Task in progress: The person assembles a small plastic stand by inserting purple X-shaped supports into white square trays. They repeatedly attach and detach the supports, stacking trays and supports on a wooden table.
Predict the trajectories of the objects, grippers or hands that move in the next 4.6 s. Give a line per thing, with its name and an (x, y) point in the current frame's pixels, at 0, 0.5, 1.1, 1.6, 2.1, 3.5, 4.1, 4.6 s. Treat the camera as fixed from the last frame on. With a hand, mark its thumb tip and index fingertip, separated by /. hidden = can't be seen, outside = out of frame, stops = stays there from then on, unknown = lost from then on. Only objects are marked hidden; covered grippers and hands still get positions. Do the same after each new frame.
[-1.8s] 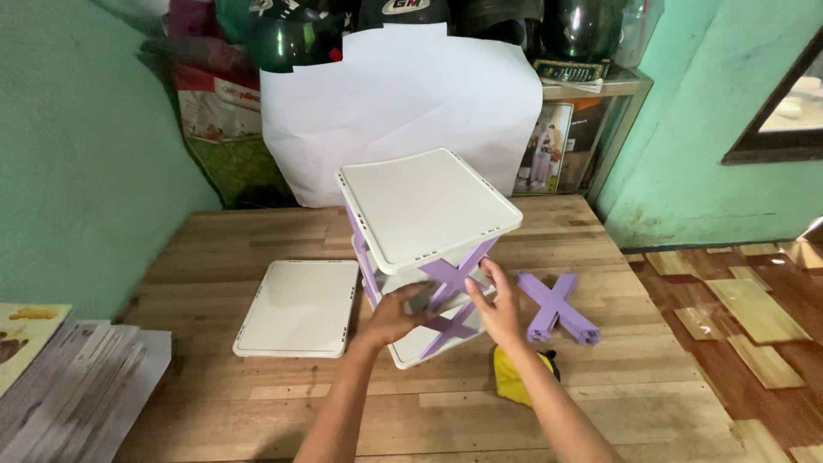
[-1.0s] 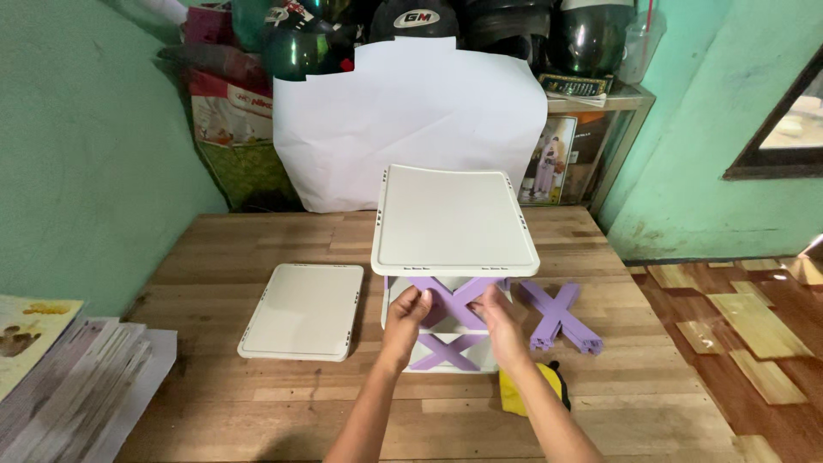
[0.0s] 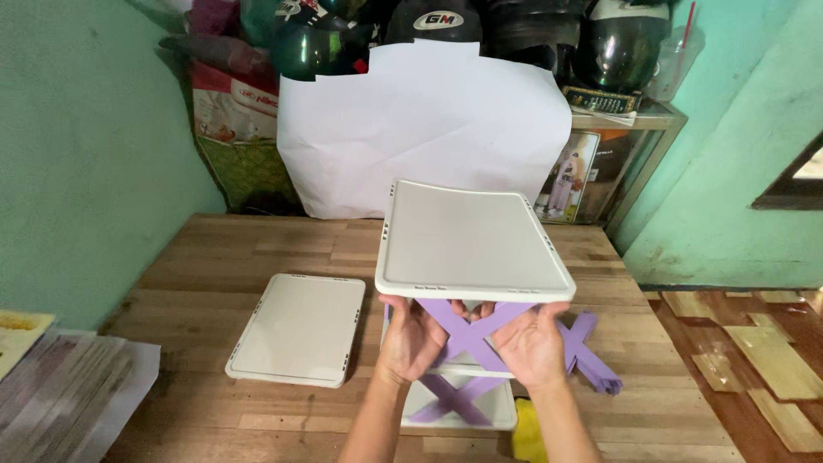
white and purple plastic stand: (460, 360) (461, 386) (460, 391) (459, 397) (460, 387) (462, 370) (434, 354) (442, 352)
white square tray: (469, 240) (469, 237) (467, 240) (467, 242) (466, 239) (476, 251) (445, 242) (464, 240)
purple X-shaped support: (467, 336) (465, 321) (463, 325) (464, 330) (467, 322) (399, 302) hidden hidden
left hand: (383, 291)/(446, 285) (370, 245)/(448, 262) (364, 246)/(438, 258) (372, 241)/(438, 270) (410, 247)/(443, 261) (364, 240)/(396, 246) (349, 239)/(369, 241) (369, 296)/(378, 293)
right hand: (567, 294)/(497, 295) (573, 256)/(498, 266) (573, 252)/(501, 280) (579, 254)/(505, 286) (571, 254)/(503, 270) (545, 311)/(549, 288) (473, 323)/(488, 300) (480, 321)/(488, 309)

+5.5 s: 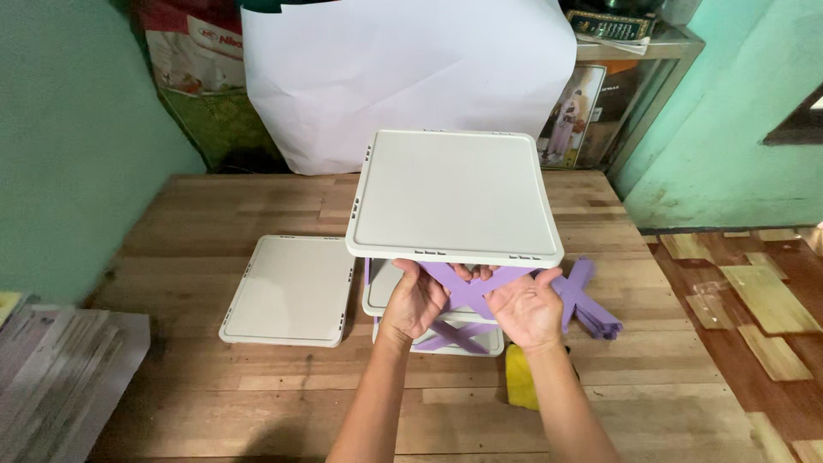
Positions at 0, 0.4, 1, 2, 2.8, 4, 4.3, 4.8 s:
white and purple plastic stand: (440, 306) (448, 313) (448, 325) (450, 335) (443, 345) (426, 337) stops
white square tray: (454, 194) (456, 191) (458, 187) (451, 202) (438, 167) (372, 198) (274, 204) (163, 258)
purple X-shaped support: hidden hidden (367, 266) (364, 285) hidden hidden hidden (340, 265)
left hand: (398, 256)/(452, 256) (392, 249)/(453, 248) (392, 233)/(463, 245) (376, 250)/(412, 224) (371, 252)/(379, 238) (238, 308)/(264, 267) (209, 368)/(225, 313) (95, 363)/(108, 352)
right hand: (562, 265)/(500, 262) (565, 251)/(503, 252) (587, 236)/(516, 247) (587, 240)/(525, 243) (559, 274)/(511, 296) (449, 274)/(454, 234) (307, 315)/(335, 257) (282, 294)/(278, 289)

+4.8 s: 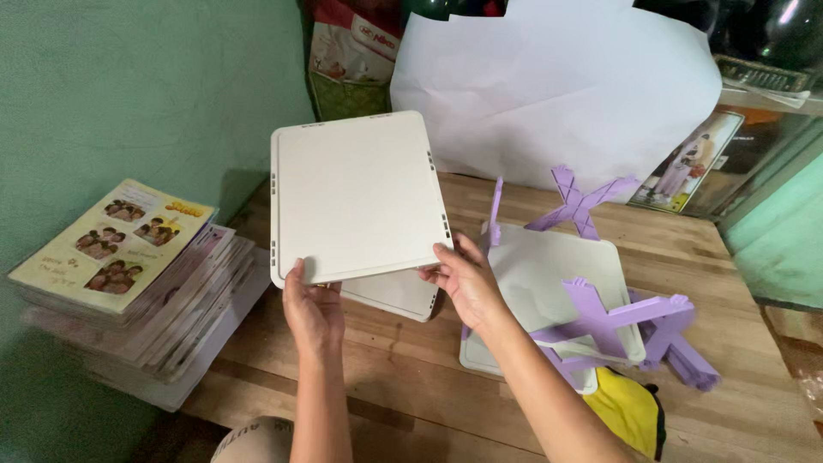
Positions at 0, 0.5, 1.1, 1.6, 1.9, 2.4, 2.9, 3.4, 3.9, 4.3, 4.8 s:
white and purple plastic stand: (553, 302) (553, 302) (548, 291) (553, 292) (557, 293) (559, 304) (558, 276) (557, 266) (548, 276) (550, 281) (546, 270)
white square tray: (358, 197) (378, 239) (398, 254) stops
purple X-shaped support: (494, 225) (494, 225) (494, 225) (494, 225) (494, 225) (496, 241) (571, 169) (648, 204) (611, 314) (617, 314) (618, 294)
left hand: (302, 262)/(307, 257) (358, 283)/(349, 276) (376, 291)/(368, 286) (383, 285)/(358, 279) (450, 288)/(440, 275) (549, 348)/(545, 329) (563, 294)/(575, 284) (578, 283)/(586, 280) (571, 273)/(579, 255) (547, 281)/(534, 268) (518, 248)/(532, 260)
right hand: (442, 245)/(436, 241) (432, 289)/(432, 277) (469, 298)/(485, 278) (471, 308)/(484, 284) (528, 353)/(537, 339) (604, 356)/(625, 341) (602, 327)/(605, 326) (560, 334)/(562, 327) (555, 309)/(553, 305) (563, 308)/(555, 306) (543, 282)/(569, 258)

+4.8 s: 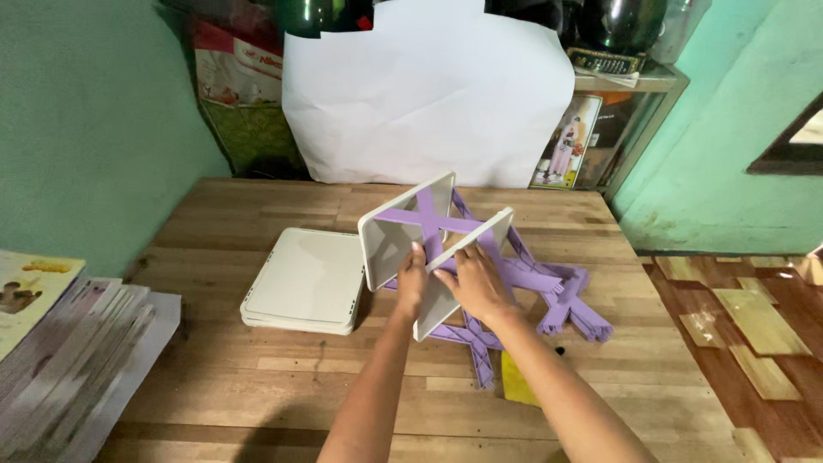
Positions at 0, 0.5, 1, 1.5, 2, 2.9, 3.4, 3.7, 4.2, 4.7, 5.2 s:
purple X-shaped support: (500, 270) (498, 268) (500, 270) (499, 271) (504, 271) (504, 276) (499, 282) (498, 285) stops
left hand: (415, 244)/(431, 253) (417, 244)/(432, 258) (419, 246)/(433, 253) (417, 244)/(433, 255) (429, 274)/(429, 273) (433, 267)/(422, 261) (481, 240)/(469, 243) (476, 242)/(470, 248) (479, 244)/(471, 249) (477, 246)/(473, 223) (471, 250)/(486, 230)
right hand: (436, 272)/(456, 245) (430, 272)/(457, 252) (432, 273)/(456, 253) (434, 274)/(450, 249) (440, 275)/(456, 260) (450, 271)/(461, 249) (506, 227)/(482, 246) (502, 233)/(481, 248) (503, 233)/(483, 253) (500, 245)/(499, 248) (479, 248)/(503, 240)

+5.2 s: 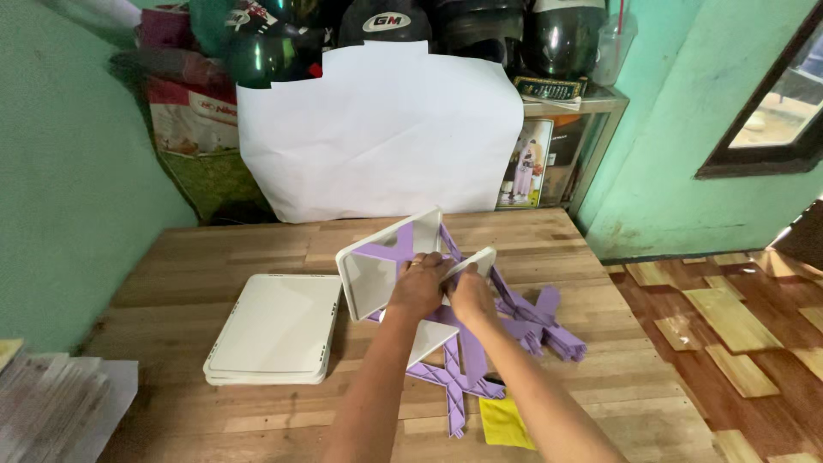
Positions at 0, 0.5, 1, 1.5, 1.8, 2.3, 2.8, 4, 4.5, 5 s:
white and purple plastic stand: (422, 291) (417, 286) (418, 296) (413, 296) (399, 296) (398, 290) (400, 290) (397, 285) (397, 277) (402, 290)
purple X-shaped support: (468, 322) (465, 333) (474, 325) (479, 330) (509, 327) (552, 296) (548, 300) (537, 318) stops
left hand: (438, 288)/(450, 265) (445, 282)/(445, 258) (404, 303)/(394, 274) (384, 328)/(386, 293) (352, 317)/(358, 290) (349, 316)/(356, 293) (350, 317)/(357, 294) (436, 288)/(433, 257) (419, 263)/(418, 248) (377, 320)/(361, 321)
right hand: (447, 283)/(470, 273) (456, 285)/(467, 263) (452, 294)/(479, 264) (413, 321)/(419, 295) (454, 332)/(461, 304) (576, 337)/(551, 305) (565, 315)/(569, 303) (521, 331)/(521, 331) (528, 310)/(513, 324) (496, 304)/(490, 296)

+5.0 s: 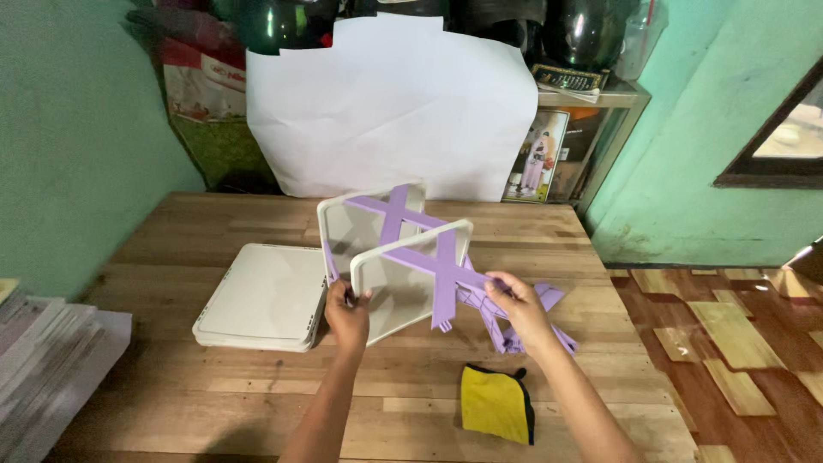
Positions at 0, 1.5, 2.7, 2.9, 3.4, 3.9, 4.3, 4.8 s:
white and purple plastic stand: (396, 264) (370, 261) (372, 267) (383, 266) (388, 262) (387, 263) (391, 267) (395, 268)
left hand: (370, 291)/(353, 290) (365, 272)/(361, 265) (360, 267)/(344, 255) (390, 250)/(384, 235) (423, 251)/(421, 252) (427, 249)/(426, 249) (426, 251)/(426, 253) (420, 264)/(419, 259)
right hand: (488, 285)/(484, 277) (375, 275)/(398, 257) (414, 258)/(432, 247) (439, 255)/(465, 244) (440, 250)/(461, 244) (444, 249)/(457, 244) (448, 247)/(458, 252) (463, 247)/(433, 267)

